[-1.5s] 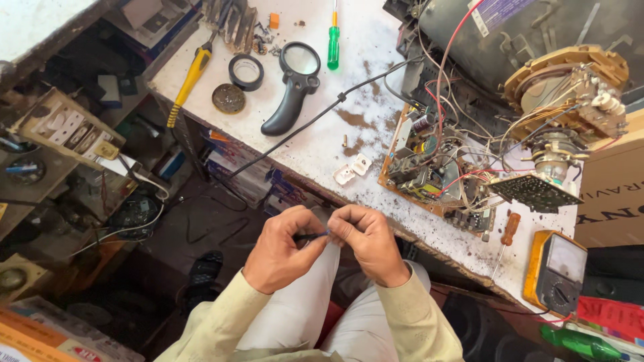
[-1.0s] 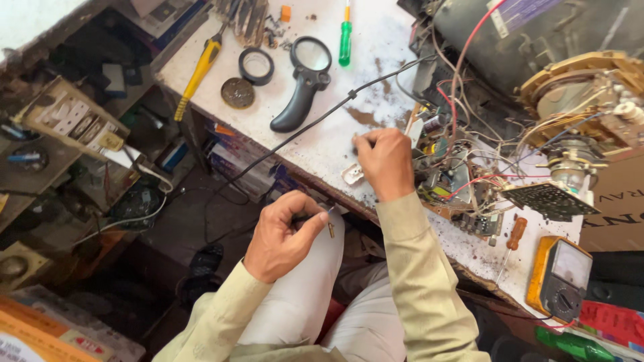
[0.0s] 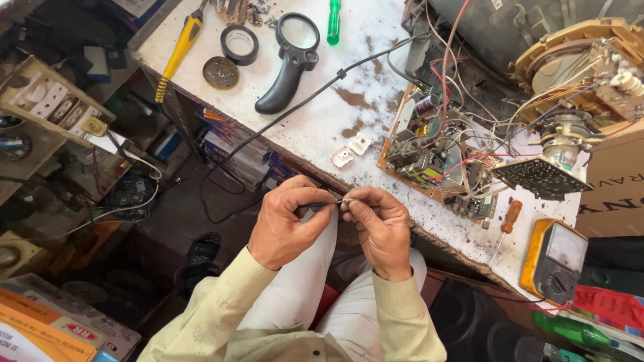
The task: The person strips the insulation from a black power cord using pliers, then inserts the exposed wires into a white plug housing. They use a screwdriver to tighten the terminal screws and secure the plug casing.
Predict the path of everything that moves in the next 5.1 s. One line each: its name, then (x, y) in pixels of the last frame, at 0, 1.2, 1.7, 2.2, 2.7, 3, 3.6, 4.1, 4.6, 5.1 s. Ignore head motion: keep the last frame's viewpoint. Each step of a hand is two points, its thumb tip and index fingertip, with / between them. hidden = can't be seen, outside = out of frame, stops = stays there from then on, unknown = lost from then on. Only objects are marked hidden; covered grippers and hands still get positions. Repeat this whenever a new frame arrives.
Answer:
left hand: (330, 208)/(332, 201) (329, 209)/(326, 195) (332, 214)/(333, 209) (328, 218)/(328, 214) (334, 226)/(335, 223) (333, 228)/(337, 226) (334, 230)/(338, 227) (334, 230)/(338, 226) (335, 230)/(338, 228) (344, 230)/(345, 226)
right hand: (354, 205)/(355, 194) (364, 206)/(358, 199) (347, 217)/(337, 205) (346, 224)/(346, 221) (347, 233)/(348, 226) (349, 233)/(350, 229) (350, 235)/(352, 231) (350, 239)/(354, 232) (352, 240)/(357, 227) (357, 237)/(358, 229)

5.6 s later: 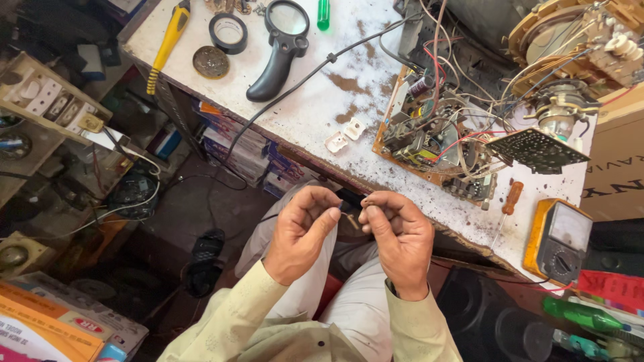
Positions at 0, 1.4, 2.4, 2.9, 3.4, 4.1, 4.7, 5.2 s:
orange-handled screwdriver: (509, 205) (509, 205) (509, 205) (576, 225) (426, 174) (385, 150) (377, 142) (373, 138)
left hand: (336, 213)/(336, 207) (338, 225)/(344, 211) (346, 202)/(349, 200) (350, 179)/(355, 175) (333, 177)/(337, 174) (328, 174)/(332, 170) stops
right hand: (373, 211)/(372, 200) (362, 215)/(362, 206) (518, 202)/(539, 201) (558, 228)/(575, 226) (413, 178)/(455, 157) (380, 161)/(410, 136) (361, 157)/(405, 125) (392, 146)/(408, 144)

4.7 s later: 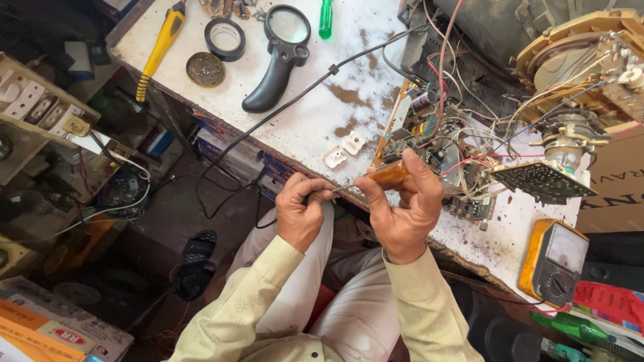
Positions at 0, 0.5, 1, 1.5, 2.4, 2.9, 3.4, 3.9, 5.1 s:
orange-handled screwdriver: (380, 177) (377, 177) (379, 184) (375, 179) (373, 180) (377, 190) (389, 184) (382, 235) (388, 270)
left hand: (324, 192)/(329, 187) (322, 191)/(329, 186) (323, 192)/(330, 188) (321, 191)/(329, 187) (320, 192)/(329, 186) (322, 191)/(330, 186) (322, 192)/(327, 187) (345, 223)/(346, 215) (322, 211)/(328, 212)
right hand: (361, 182)/(409, 153) (395, 176)/(411, 174) (388, 165)/(412, 176) (386, 168)/(405, 173) (389, 178)/(406, 178) (387, 176)/(411, 183) (383, 186)/(420, 168) (360, 228)/(358, 225) (402, 272)/(396, 261)

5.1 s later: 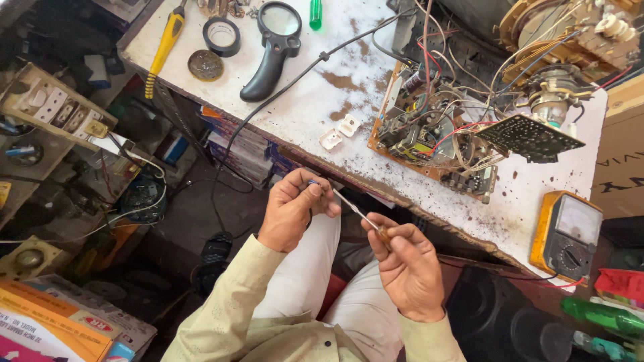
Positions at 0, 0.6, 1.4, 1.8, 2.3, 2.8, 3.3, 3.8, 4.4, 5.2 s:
orange-handled screwdriver: (376, 229) (380, 233) (357, 220) (376, 207) (381, 226) (377, 220) (502, 249) (511, 221) stops
left hand: (318, 186)/(323, 187) (322, 191)/(323, 190) (312, 195)/(328, 191) (334, 173)/(350, 168) (336, 174)/(352, 174) (332, 178)/(353, 176) (337, 180)/(343, 174) (330, 186)/(338, 180) (322, 196)/(324, 173) (318, 187)/(313, 179)
right hand: (397, 238)/(390, 228) (377, 233)/(373, 220) (362, 241)/(362, 216) (381, 217)/(379, 201) (388, 208)/(369, 216) (383, 213)/(370, 211) (489, 236)/(486, 231) (414, 221)/(416, 214) (349, 205)/(338, 197) (319, 213)/(319, 208)

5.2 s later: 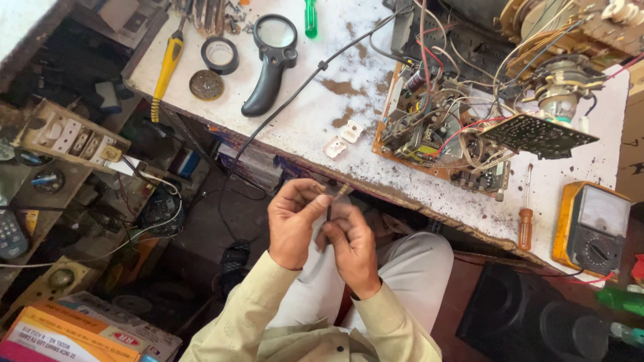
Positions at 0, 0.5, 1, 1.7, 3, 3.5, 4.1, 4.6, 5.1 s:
black power cord: (250, 139) (261, 142) (262, 142) (264, 143) (257, 145) (259, 142) (259, 141) (255, 142) (253, 142)
white plug housing half: (334, 147) (334, 147) (334, 147) (334, 151) (345, 188) (344, 197) (335, 189) (330, 183) (334, 198)
left hand: (323, 198)/(318, 190) (329, 193)/(325, 184) (329, 167)/(331, 151) (342, 158)/(339, 141) (344, 183)/(350, 178) (343, 192)/(351, 191) (328, 181)/(333, 178) (318, 177)/(326, 172) (323, 191)/(335, 184)
right hand: (326, 224)/(326, 218) (334, 229)/(333, 236) (353, 215)/(344, 216) (359, 200)/(357, 195) (358, 182)/(359, 175) (350, 182)/(350, 176) (351, 168)/(347, 153) (332, 190)/(344, 170) (332, 177)/(332, 173)

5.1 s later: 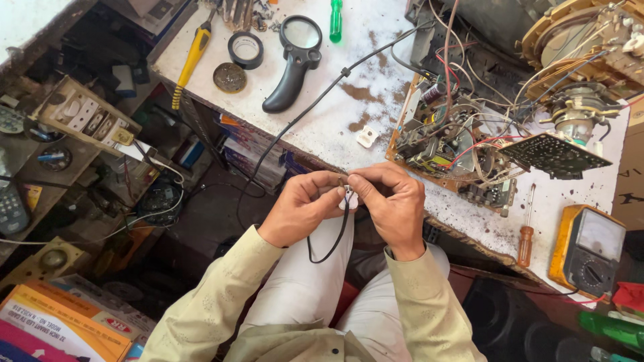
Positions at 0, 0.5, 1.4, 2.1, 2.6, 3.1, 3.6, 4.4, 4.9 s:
white plug housing half: (348, 199) (344, 202) (338, 204) (336, 205) (335, 195) (322, 185) (326, 187) stops
left hand: (341, 192)/(353, 186) (340, 192)/(350, 191) (335, 192)/(348, 193) (335, 192)/(346, 193) (329, 182)/(333, 183) (312, 177)/(318, 173) (318, 187)/(323, 179) (313, 182)/(318, 174) (317, 188)/(322, 180)
right hand: (352, 178)/(353, 175) (348, 181)/(352, 185) (343, 186)/(346, 188) (341, 185)/(346, 188) (342, 174)/(335, 164) (332, 200)/(333, 195) (330, 191)/(330, 186) (330, 190)/(328, 178) (332, 197)/(330, 183)

